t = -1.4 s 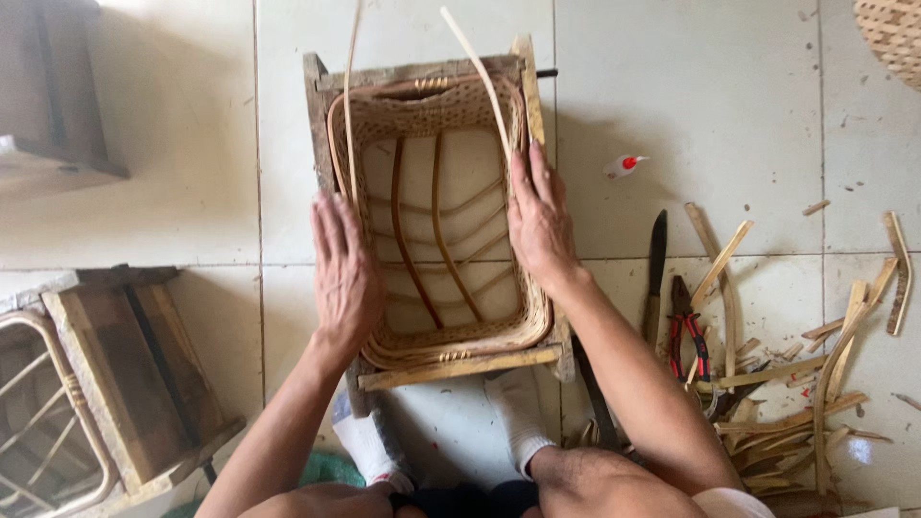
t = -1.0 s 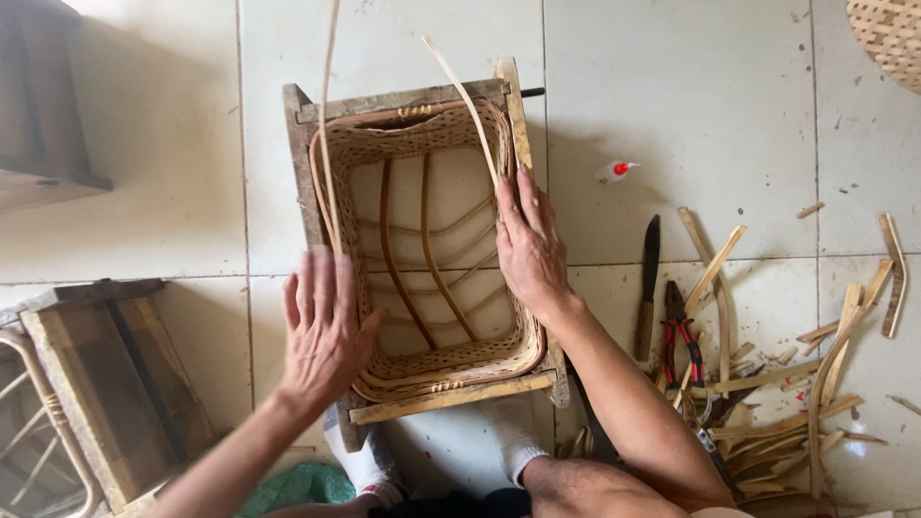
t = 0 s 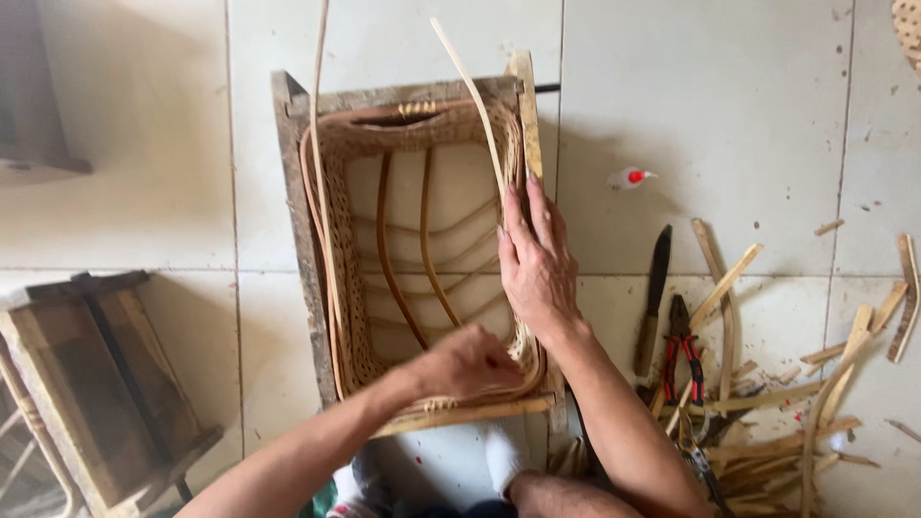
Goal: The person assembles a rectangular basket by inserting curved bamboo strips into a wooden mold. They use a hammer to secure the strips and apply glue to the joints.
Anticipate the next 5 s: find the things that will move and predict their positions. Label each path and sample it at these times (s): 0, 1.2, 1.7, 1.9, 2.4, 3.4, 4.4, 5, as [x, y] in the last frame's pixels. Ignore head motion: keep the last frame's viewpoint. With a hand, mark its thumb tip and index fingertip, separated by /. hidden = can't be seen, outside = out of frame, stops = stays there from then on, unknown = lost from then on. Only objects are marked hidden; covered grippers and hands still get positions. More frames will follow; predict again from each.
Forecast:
long curved bamboo rim strip: [507, 209] [522, 261] [529, 259] [530, 255] [531, 250] [523, 253] [517, 257] [528, 225]
left hand: [508, 359]/[497, 372] [418, 128]/[415, 136] [414, 172]/[440, 125] [406, 181]/[439, 128] [414, 120]/[412, 54] [410, 138]/[428, 118] [453, 139]/[419, 57] [320, 188]/[301, 119]
right hand: [502, 232]/[509, 185] [477, 165]/[544, 116] [506, 170]/[548, 132] [506, 171]/[544, 139] [507, 164]/[526, 137] [512, 176]/[544, 133] [484, 141]/[517, 91] [358, 395]/[367, 388]

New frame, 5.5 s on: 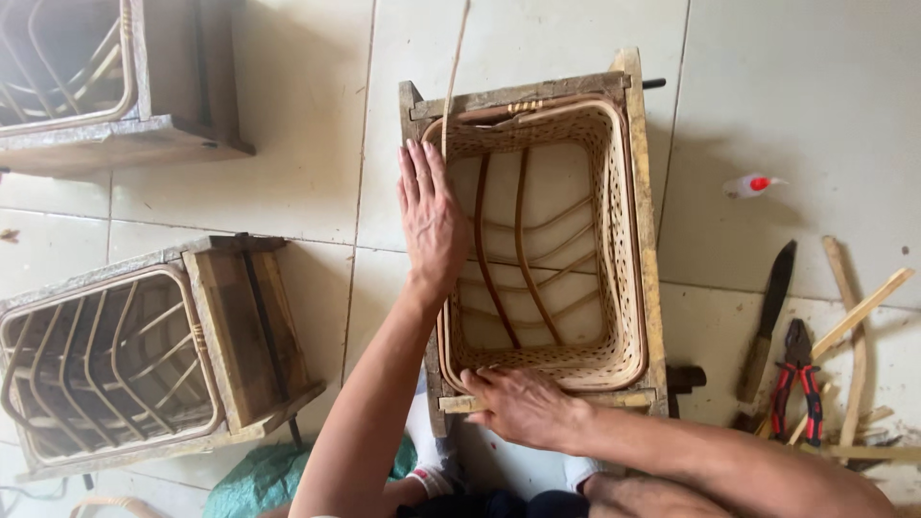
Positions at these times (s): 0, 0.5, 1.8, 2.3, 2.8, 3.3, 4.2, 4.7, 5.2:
long curved bamboo rim strip: [633, 242] [634, 277] [636, 244] [636, 248] [631, 232] [628, 236] [634, 264] [633, 263] [612, 242]
left hand: [438, 210]/[424, 148] [439, 228]/[419, 167] [438, 161]/[393, 129] [433, 159]/[392, 128] [430, 149]/[397, 124] [428, 151]/[393, 125] [427, 155]/[390, 126] [497, 138]/[516, 114] [506, 123]/[521, 114]
right hand: [480, 414]/[472, 374] [473, 97]/[480, 95] [486, 141]/[489, 140] [459, 215]/[466, 205] [431, 343]/[453, 358] [445, 390]/[467, 394] [547, 134]/[561, 130] [553, 116]/[563, 111] [674, 223]/[688, 197]

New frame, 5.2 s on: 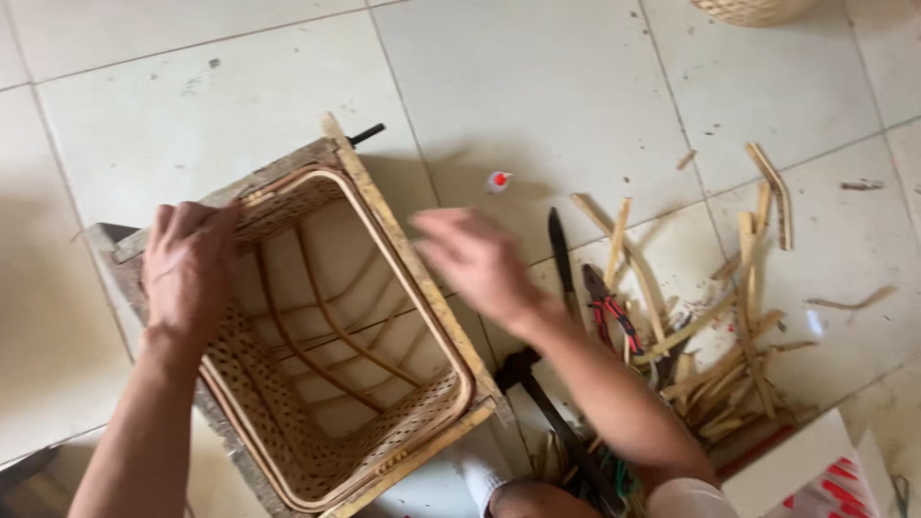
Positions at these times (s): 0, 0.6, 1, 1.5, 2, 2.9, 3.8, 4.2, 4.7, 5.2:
long curved bamboo rim strip: [400, 276] [389, 276] [412, 280] [428, 267] [418, 253] [404, 263] [401, 273] [402, 269] [406, 269] [435, 308]
pruning shears with yellow and black handles: hidden [628, 441] [662, 412] [698, 394] [396, 295] [316, 260] [315, 264] [310, 261] [316, 252] [381, 245]
left hand: [225, 226]/[238, 209] [220, 218]/[227, 220] [223, 229]/[249, 211] [248, 214]/[260, 196] [236, 224]/[254, 197] [235, 225]/[242, 201] [237, 227]/[244, 202] [235, 225]/[241, 202] [239, 225]/[247, 201] [234, 231]/[253, 191]
right hand: [418, 251]/[415, 225] [631, 334]/[656, 316] [637, 435]/[687, 388] [774, 389]/[786, 344] [394, 322]/[376, 294] [310, 286]/[319, 282] [311, 293]/[318, 280] [307, 290]/[307, 269] [313, 286]/[319, 282] [370, 253]/[362, 230]

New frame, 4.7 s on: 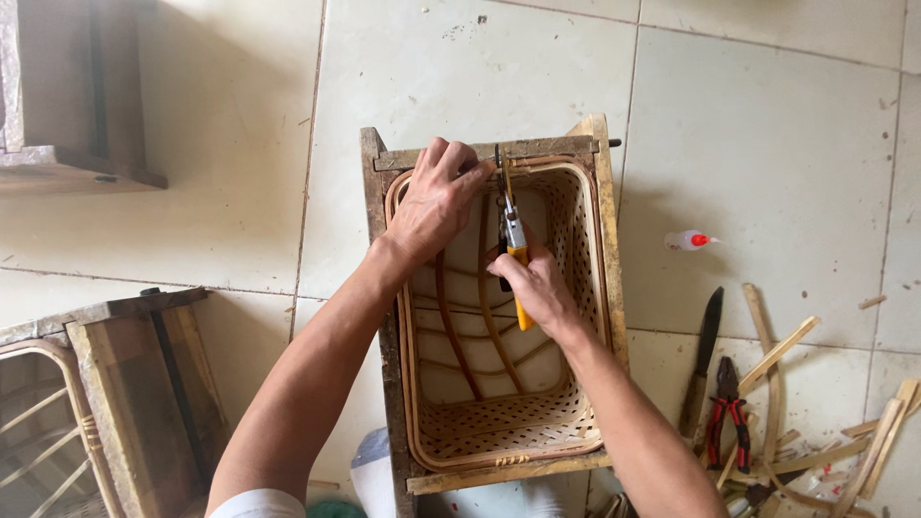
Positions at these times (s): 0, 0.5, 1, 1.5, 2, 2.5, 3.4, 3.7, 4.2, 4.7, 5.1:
long curved bamboo rim strip: [599, 295] [599, 341] [594, 297] [582, 282] [588, 273] [585, 266] [581, 284] [560, 285] [569, 286] [579, 276] [557, 281]
pruning shears with yellow and black handles: [514, 237] [610, 266] [761, 270] [738, 264] stops
left hand: [469, 185]/[489, 168] [456, 186]/[495, 161] [492, 192]/[491, 179] [474, 193]/[469, 169] [483, 200]/[484, 183] [484, 205]/[484, 191] [478, 196]/[475, 191] [464, 194]/[454, 197] [474, 198]/[466, 198] [463, 197]/[458, 194] [464, 203]/[460, 196]
right hand: [493, 264]/[496, 263] [588, 268]/[587, 244] [725, 272]/[787, 259] [480, 157]/[481, 184] [492, 180]/[501, 179] [493, 185]/[501, 190] [600, 370]/[614, 337] [576, 395]/[588, 406] [584, 437]/[602, 423] [423, 475]/[436, 466] [515, 419]/[513, 404]

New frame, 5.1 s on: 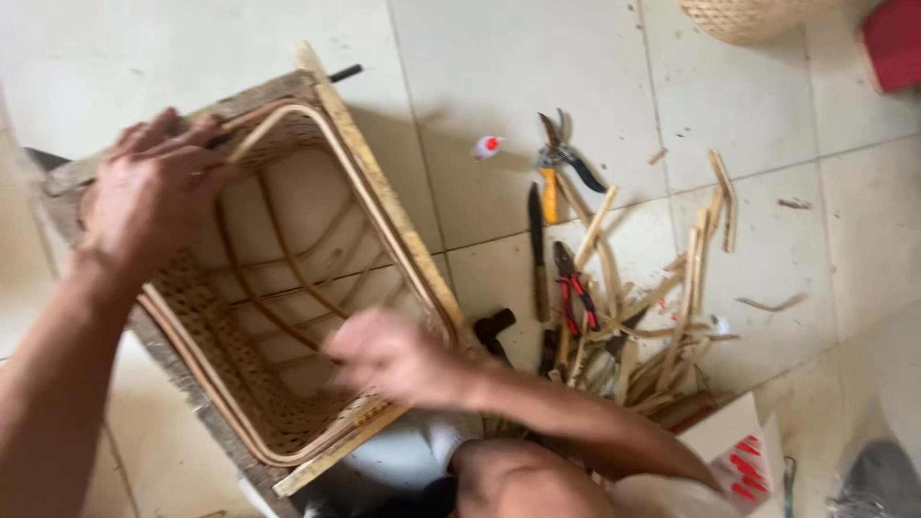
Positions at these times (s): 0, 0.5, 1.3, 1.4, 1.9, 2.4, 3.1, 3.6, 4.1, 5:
long curved bamboo rim strip: [377, 223] [376, 216] [380, 216] [383, 218] [374, 202] [368, 195] [370, 193] [375, 210] [390, 212] [372, 198]
dark hammer: [497, 353] [515, 359] [512, 326] [510, 322] [374, 384] [421, 374] [502, 362] [520, 288] [522, 277] [515, 281]
left hand: [228, 172]/[223, 166] [218, 173]/[222, 162] [226, 157]/[218, 155] [230, 158]/[224, 161] [226, 155]/[214, 163] [209, 153]/[203, 153] [212, 138]/[210, 143] [199, 145]/[203, 145] [199, 154]/[220, 145] [179, 187]/[193, 170]
right hand: [350, 379]/[341, 366] [504, 358]/[505, 343] [468, 342]/[462, 318] [467, 336]/[459, 306] [356, 400]/[349, 380] [402, 398]/[389, 363] [488, 372]/[473, 338] [501, 288]/[490, 283] [510, 269]/[516, 254] [127, 214]/[163, 150]

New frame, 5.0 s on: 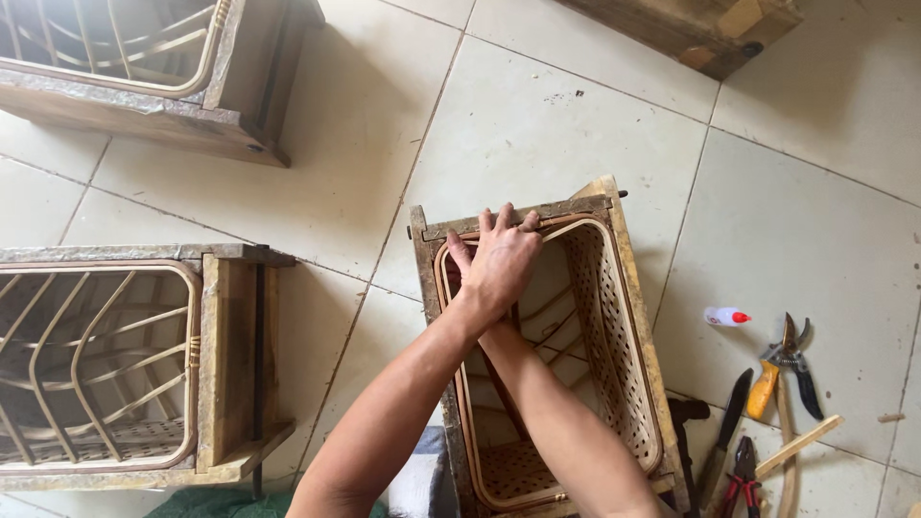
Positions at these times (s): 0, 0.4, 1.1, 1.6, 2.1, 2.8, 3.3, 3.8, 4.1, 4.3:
wooden mold holding a woven basket: [547, 357] [547, 357] [552, 358] [558, 357] [549, 367] [533, 351] [506, 336] stops
long curved bamboo rim strip: [632, 338] [632, 336] [630, 341] [625, 342] [626, 354] [616, 339] [591, 319] stops
flat pale bamboo offcut: [796, 446] [796, 446] [796, 446] [796, 446] [796, 446] [796, 446] [796, 446] [786, 475] outside [703, 355]
left hand: [513, 260]/[525, 253] [514, 258]/[527, 250] [519, 255]/[520, 250] [527, 249]/[525, 239] [523, 253]/[523, 225] [515, 240]/[517, 220] [503, 229]/[505, 218] stops
right hand: [446, 249]/[491, 221] [445, 251]/[490, 225] [448, 351]/[437, 323] [470, 332]/[453, 318] [628, 304]/[593, 285] [608, 300]/[581, 285] [784, 324]/[775, 332] [818, 437]/[819, 436] outside [695, 261]/[696, 226]

